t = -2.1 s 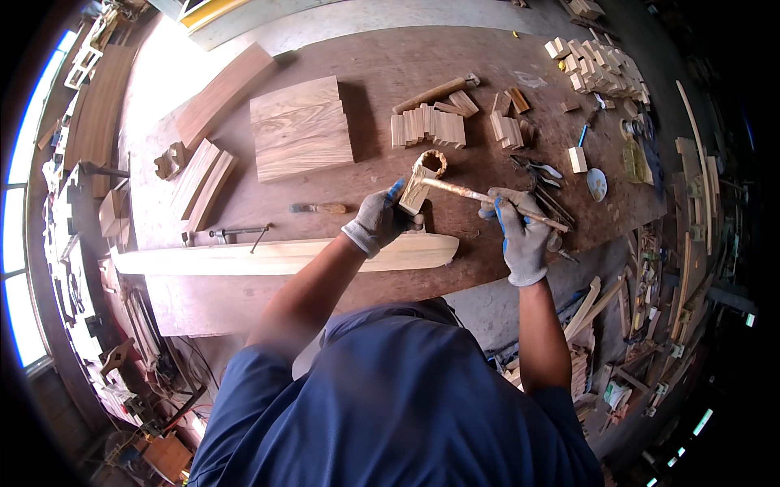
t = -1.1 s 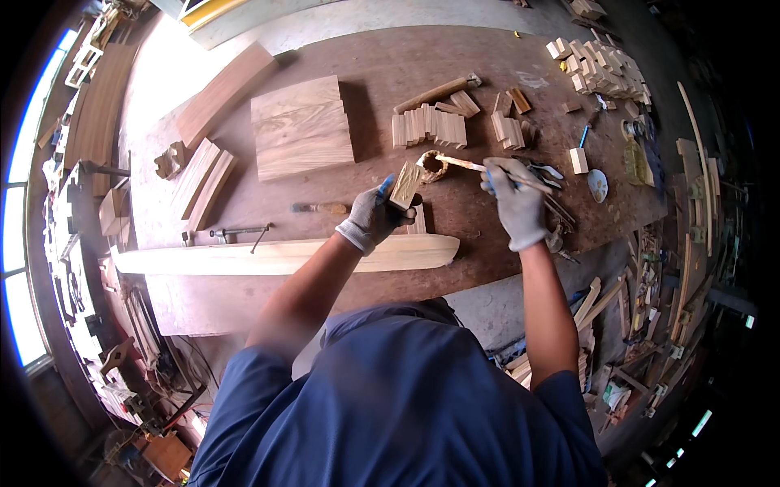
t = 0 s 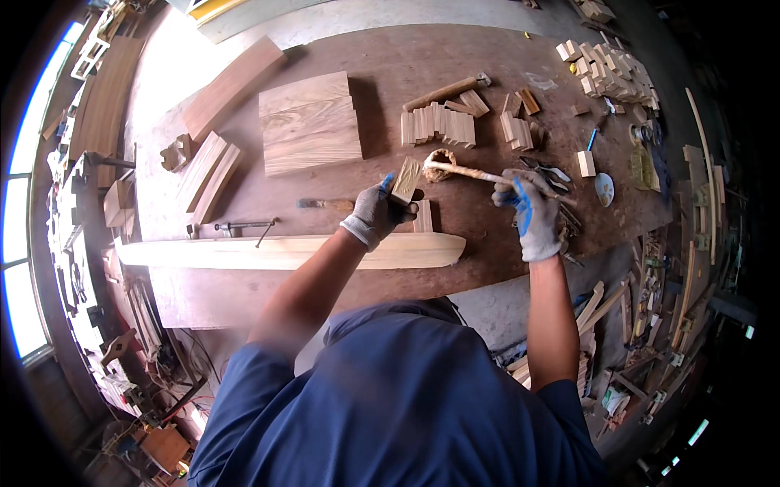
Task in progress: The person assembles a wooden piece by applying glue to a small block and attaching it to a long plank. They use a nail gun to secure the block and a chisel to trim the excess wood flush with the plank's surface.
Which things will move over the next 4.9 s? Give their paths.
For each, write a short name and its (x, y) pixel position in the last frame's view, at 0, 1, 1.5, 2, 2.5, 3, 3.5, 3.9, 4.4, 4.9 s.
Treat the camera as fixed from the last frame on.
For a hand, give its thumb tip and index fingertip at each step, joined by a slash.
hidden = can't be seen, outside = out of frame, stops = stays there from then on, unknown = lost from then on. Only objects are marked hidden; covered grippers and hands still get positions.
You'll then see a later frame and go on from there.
small rectangular wooden block: (406, 181) (407, 180) (409, 181) (409, 183) (409, 178) (412, 181) (413, 183) (413, 185) (411, 194) (434, 228)
long wooden glue stick: (498, 180) (484, 202) (503, 181) (491, 188) (487, 209) (485, 204) (480, 210) (496, 178) (474, 157) (480, 160)
left hand: (390, 173)/(411, 179) (390, 169)/(412, 174) (389, 171)/(413, 175) (395, 178)/(415, 176) (390, 171)/(412, 175) (395, 170)/(416, 177) (394, 172)/(414, 183) (396, 173)/(419, 182) (393, 178)/(416, 187) (449, 250)/(448, 215)
right hand: (519, 177)/(508, 174) (491, 202)/(483, 197) (513, 182)/(504, 175) (506, 186)/(496, 180) (494, 214)/(487, 209) (491, 208)/(486, 200) (489, 209)/(480, 203) (504, 178)/(497, 170) (451, 153)/(453, 163) (451, 241)/(446, 240)

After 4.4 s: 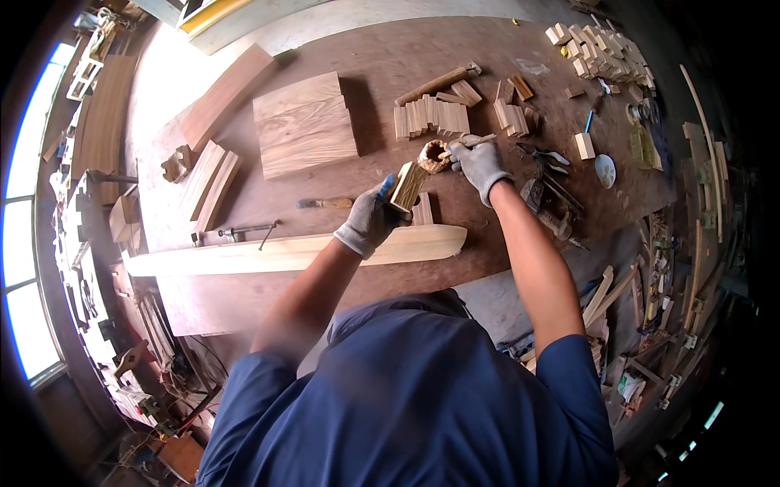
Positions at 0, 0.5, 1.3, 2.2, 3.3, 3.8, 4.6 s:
small rectangular wooden block: (407, 187) (432, 220) (490, 240) (460, 242) (451, 245) stops
left hand: (388, 173)/(411, 180) (448, 240)/(446, 206) (399, 254)/(396, 243) (401, 251)/(401, 243) stops
right hand: (444, 145)/(447, 154) (450, 232)/(446, 231) (496, 253)/(498, 234) (472, 249)/(464, 229) (449, 250)/(452, 235) stops

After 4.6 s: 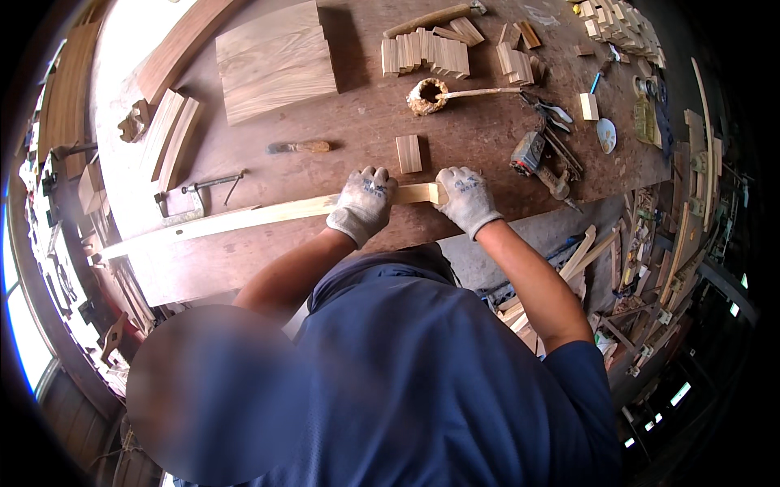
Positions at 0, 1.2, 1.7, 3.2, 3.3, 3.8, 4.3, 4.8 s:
small rectangular wooden block: (440, 192) (440, 192) (439, 189) (398, 182) (407, 186) (407, 189) stops
long curved plank with carved face: (273, 213) (270, 214) (268, 214) (275, 212) (279, 215) (282, 214) (305, 215) (309, 211)
left hand: (385, 198)/(389, 190) (388, 200)/(389, 189) (388, 199)/(388, 188) (404, 211)/(422, 159) (412, 203)/(424, 166) (410, 195)/(416, 175) stops
right hand: (439, 196)/(443, 183) (437, 196)/(443, 182) (436, 202)/(441, 178) (403, 189)/(402, 183) (403, 189)/(402, 187) (402, 187)/(402, 188) (406, 209)/(409, 197) (411, 198)/(415, 188)

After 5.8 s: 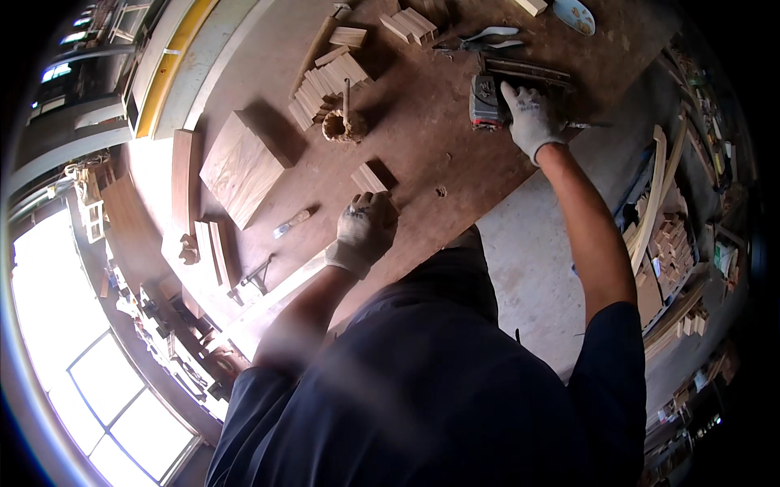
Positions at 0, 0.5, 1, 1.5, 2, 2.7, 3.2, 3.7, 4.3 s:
grey and red pneumatic nail gun: (506, 101) (475, 183) (455, 189) (448, 190) (449, 188) stops
right hand: (516, 111)/(505, 80) (477, 201)/(469, 186) (455, 208)/(445, 200) (453, 209)/(444, 197) (456, 208)/(443, 196) (458, 207)/(447, 199) (461, 203)/(445, 193) (462, 203)/(450, 192) (459, 205)/(448, 199)

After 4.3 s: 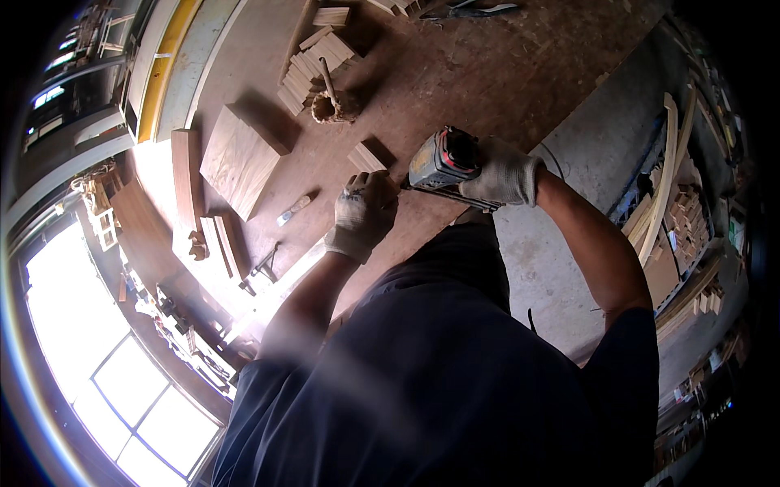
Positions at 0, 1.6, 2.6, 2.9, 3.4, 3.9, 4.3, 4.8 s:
small rectangular wooden block: hidden (397, 179) (397, 155) (403, 147) (395, 155) stops
long curved plank with carved face: (296, 270) (298, 270) (319, 245) (316, 242) (313, 249) stops
grey and red pneumatic nail gun: (455, 164) (409, 142) (302, 203) (307, 204) (309, 199) (316, 191) (312, 200) (311, 198)
left hand: (394, 196)/(386, 177) (388, 200)/(376, 175) (388, 136)/(379, 131) (425, 135)/(422, 127) (427, 149)/(426, 143) (432, 146)/(430, 139) (430, 143)/(426, 136) (427, 148)/(423, 141)
right hand: (461, 180)/(450, 174) (429, 164)/(414, 142) (331, 201)/(327, 186) (323, 194)/(326, 177) (321, 188)/(325, 174) (332, 183)/(329, 169) (330, 191)/(329, 172) (330, 192)/(328, 172)

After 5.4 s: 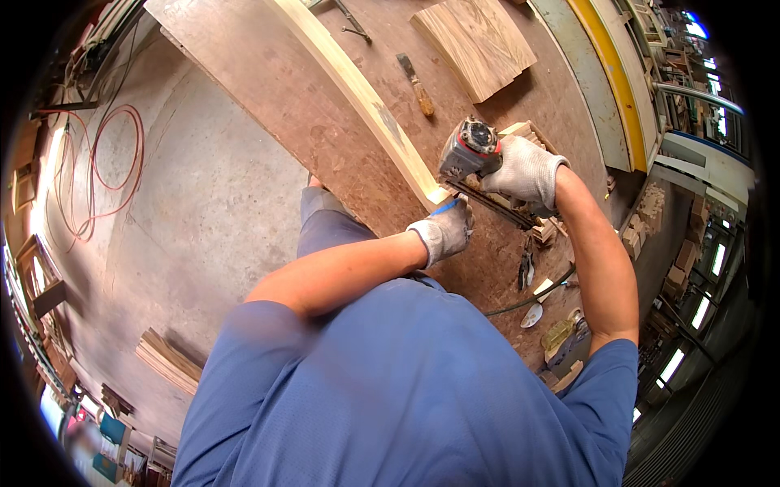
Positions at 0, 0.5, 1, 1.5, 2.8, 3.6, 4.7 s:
small rectangular wooden block: (440, 196) (439, 198) (440, 196) (442, 211) (395, 228) (380, 221) (354, 253)
long curved plank with carved face: (350, 84) (351, 84) (351, 83) (338, 61) (319, 81) (325, 88) (322, 127)
grey and red pneumatic nail gun: (480, 162) (469, 168) (481, 165) (536, 267) (493, 268) stops
left hand: (454, 236)/(454, 230) (454, 237)/(454, 229) (455, 236)/(455, 228) (429, 203)/(439, 197) (343, 228)/(337, 221) (354, 171)/(401, 154) (334, 206)/(385, 193)
right hand: (487, 181)/(485, 178) (479, 188)/(485, 179) (490, 180)/(489, 172) (521, 280)/(524, 264) (387, 262)/(398, 257) (380, 256)/(371, 255) (373, 268)/(367, 254)

